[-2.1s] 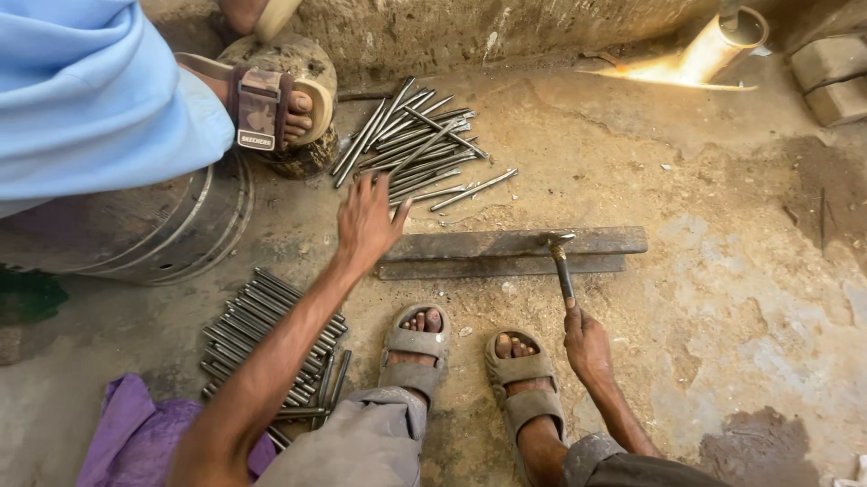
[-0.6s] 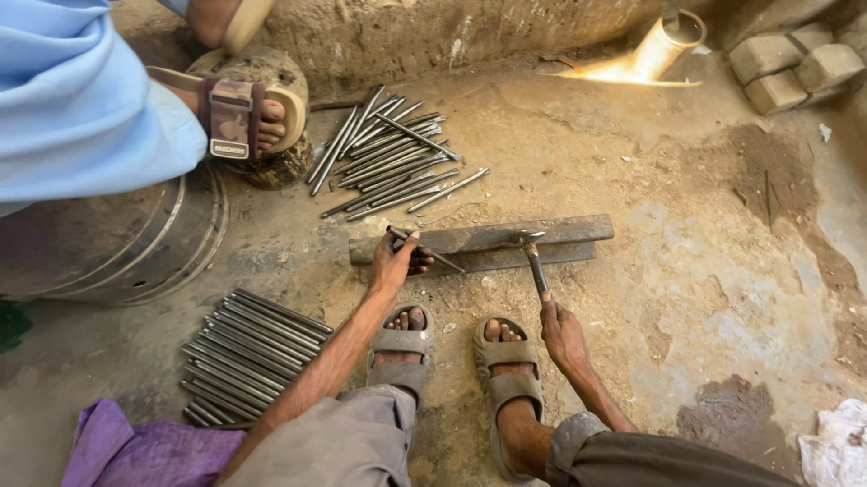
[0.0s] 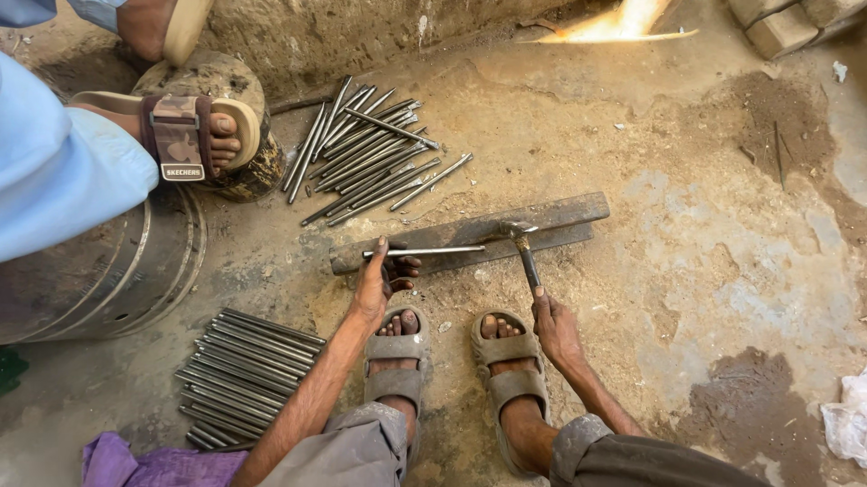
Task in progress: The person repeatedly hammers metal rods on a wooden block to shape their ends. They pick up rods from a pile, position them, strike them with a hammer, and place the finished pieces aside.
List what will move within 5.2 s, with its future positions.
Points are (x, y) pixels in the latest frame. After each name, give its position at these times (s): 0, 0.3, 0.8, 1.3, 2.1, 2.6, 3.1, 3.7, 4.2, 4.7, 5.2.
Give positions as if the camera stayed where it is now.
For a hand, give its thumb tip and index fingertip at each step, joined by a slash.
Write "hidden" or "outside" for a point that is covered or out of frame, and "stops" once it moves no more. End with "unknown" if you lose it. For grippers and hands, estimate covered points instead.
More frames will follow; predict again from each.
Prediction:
hammer with dark handle: (528, 264) (528, 265) (530, 264) (531, 266) (539, 265) (539, 261) (503, 251) (515, 247) (506, 256) (525, 243) (496, 238)
steel rod: (424, 252) (412, 244) (413, 278) (449, 299) (446, 266) (428, 257) (428, 253) (428, 257) (427, 257) (420, 250) (421, 246)
left hand: (380, 243)/(405, 251) (387, 238)/(398, 240) (398, 227)/(419, 251) (460, 296)/(469, 310) (418, 285)/(426, 303) (411, 272)/(406, 264) (412, 266)/(401, 267) (412, 275)/(401, 276) (415, 277)/(403, 279) (402, 271)/(396, 258) (379, 270)/(384, 260)
right hand: (541, 290)/(535, 320) (541, 291)/(535, 322) (543, 289)/(538, 323) (543, 290)/(541, 323) (553, 299)/(546, 314) (554, 292)/(548, 313) (519, 280)/(516, 298) (528, 278)/(528, 302) (519, 286)/(521, 308) (536, 272)/(538, 297) (507, 252)/(516, 282)

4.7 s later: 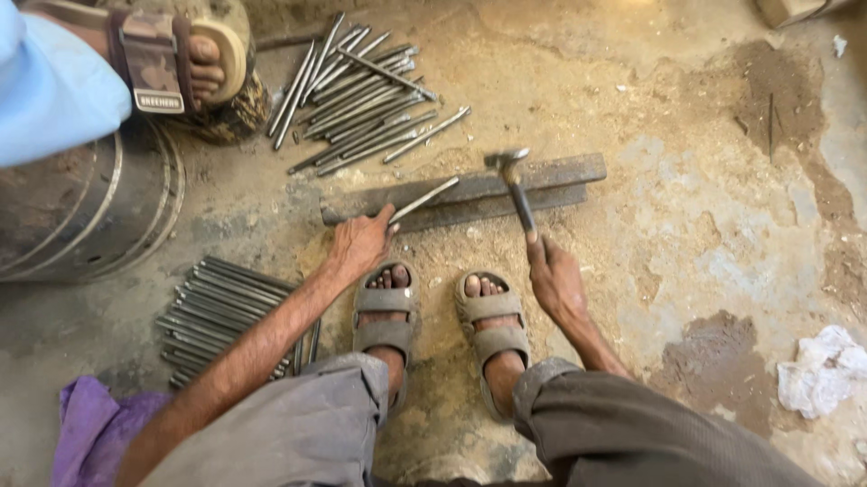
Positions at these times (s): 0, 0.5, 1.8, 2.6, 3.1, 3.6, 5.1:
hammer with dark handle: (520, 203) (492, 197) (598, 136) (559, 145) (528, 151) (493, 193) (536, 162)
left hand: (392, 228)/(386, 215) (368, 226)/(374, 216) (379, 228)/(377, 224) stops
right hand: (530, 233)/(530, 259) (502, 211)/(509, 243) (569, 199)/(548, 220) (570, 212)/(551, 239) (547, 208)/(538, 237) (510, 230)/(511, 255) (549, 214)/(538, 242)

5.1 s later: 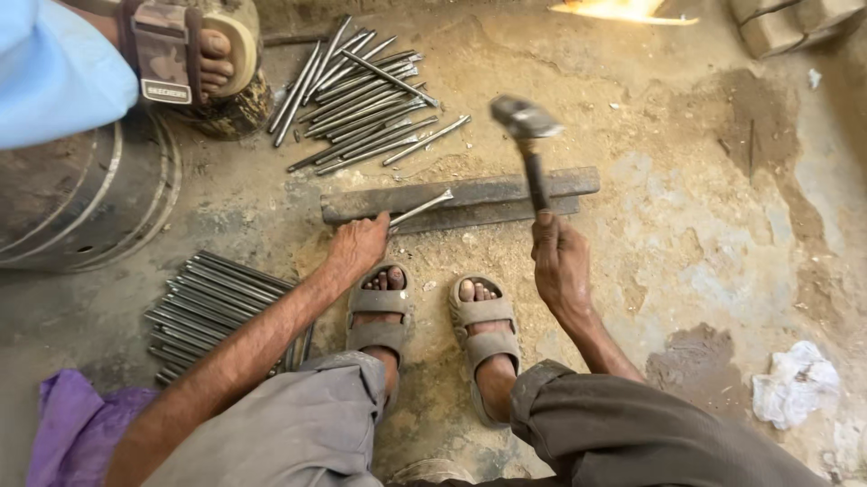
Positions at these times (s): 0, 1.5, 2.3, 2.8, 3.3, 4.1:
hammer with dark handle: (534, 172) (497, 227) (497, 227) (480, 232) (508, 229) (491, 224)
steel rod: (406, 216) (400, 274) (405, 224) (403, 223) (407, 218) (408, 216)
left hand: (378, 231)/(374, 228) (404, 280)/(394, 280) (387, 244)/(374, 229) (376, 236)/(371, 238) (377, 231)/(373, 231) (378, 229)/(375, 224)
right hand: (545, 223)/(532, 249) (505, 252)/(498, 282) (505, 252)/(497, 281) (494, 258)/(497, 278) (503, 240)/(503, 256) (505, 245)/(513, 269)

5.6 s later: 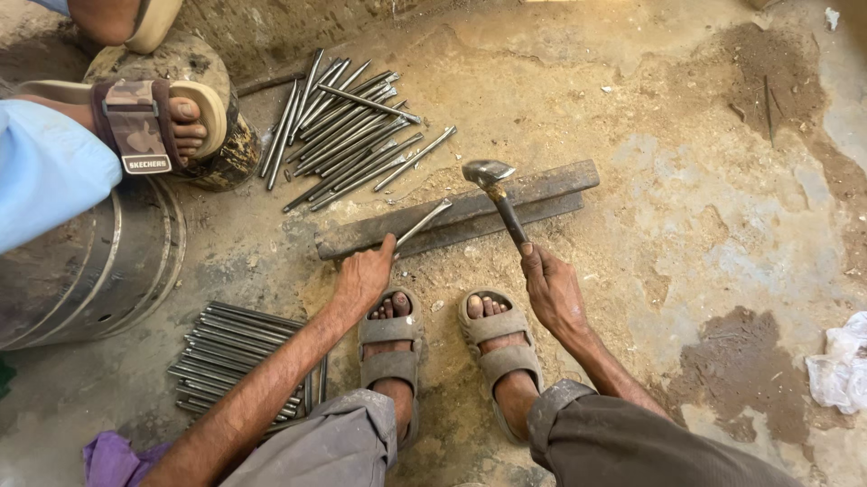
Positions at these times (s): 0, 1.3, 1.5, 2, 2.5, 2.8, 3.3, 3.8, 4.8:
hammer with dark handle: (509, 215) (482, 227) (493, 222) (524, 228) (527, 233) (529, 234) (519, 236) (520, 240) (520, 244)
steel rod: hidden hidden hidden hidden hidden hidden hidden (291, 266) (409, 250)
left hand: (382, 254)/(383, 249) (388, 251)/(385, 243) (387, 252)/(384, 247) (340, 182)/(292, 146) (281, 330)/(280, 308) (281, 309)/(285, 301) (281, 309)/(303, 297) (309, 284)/(302, 270) (357, 236)/(378, 238)
right hand: (530, 250)/(526, 278) (504, 248)/(507, 270) (515, 245)/(516, 270) (544, 256)/(546, 288) (541, 257)/(542, 289) (543, 257)/(546, 293) (533, 261)/(532, 298) (532, 264)/(530, 299) (531, 268)/(526, 301)

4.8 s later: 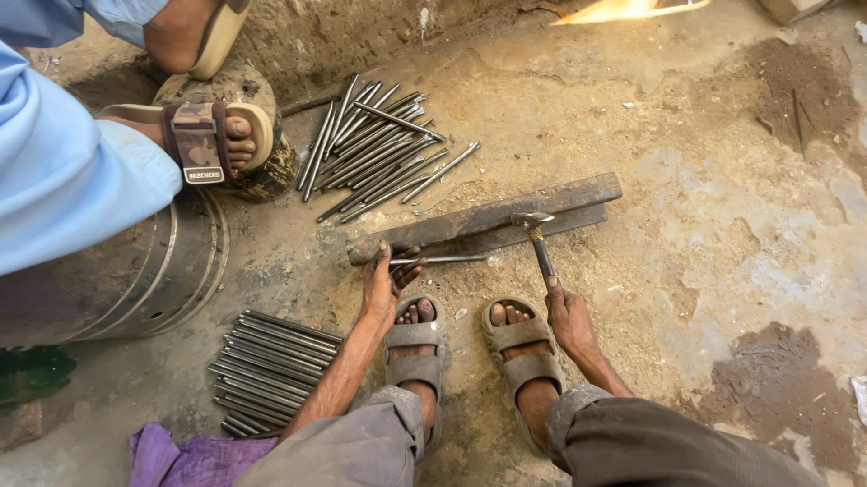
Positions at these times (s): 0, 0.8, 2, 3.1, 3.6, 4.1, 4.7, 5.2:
hammer with dark handle: (543, 256) (544, 254) (558, 192) (555, 189) (598, 169) (641, 133) (577, 196) (548, 231)
steel rod: (433, 260) (475, 295) (450, 251) (453, 245) (449, 242) (451, 235) (454, 235) (454, 242)
left hand: (385, 246)/(405, 248) (439, 314)/(442, 323) (421, 279)/(413, 286) (433, 276)/(425, 284) (425, 259)/(418, 255) (415, 259)/(424, 238) (420, 255)/(425, 244) (417, 268)/(423, 248)
right hand: (554, 280)/(549, 313) (556, 280)/(552, 314) (586, 239)/(574, 264) (573, 238)/(572, 260) (615, 229)/(596, 257) (639, 211)/(613, 238) (572, 234)/(568, 243) (563, 252)/(559, 276)

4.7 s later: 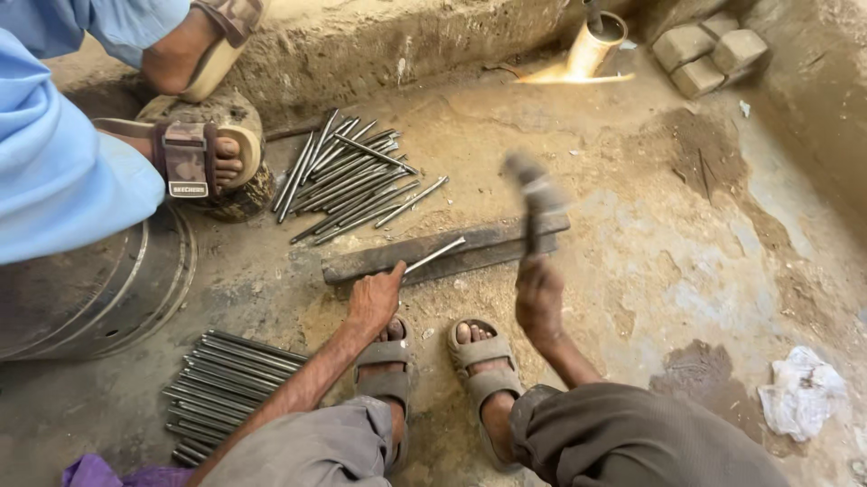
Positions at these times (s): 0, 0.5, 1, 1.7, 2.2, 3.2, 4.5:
hammer with dark handle: (534, 227) (509, 259) (493, 269) (512, 272) (489, 277) (499, 235) (476, 258)
steel rod: (423, 261) (422, 268) (412, 268) (422, 293) (405, 270) stops
left hand: (389, 279)/(395, 269) (386, 292)/(392, 273) (380, 292)/(386, 276) (407, 310)/(408, 299) (381, 292)/(374, 285) (367, 289)/(367, 287) (374, 289)/(368, 291)
right hand: (530, 260)/(527, 269) (522, 277)/(519, 300) (509, 285)/(520, 308) (522, 297)/(524, 321) (506, 302)/(511, 331) (520, 272)/(519, 303) (490, 280)/(501, 304)

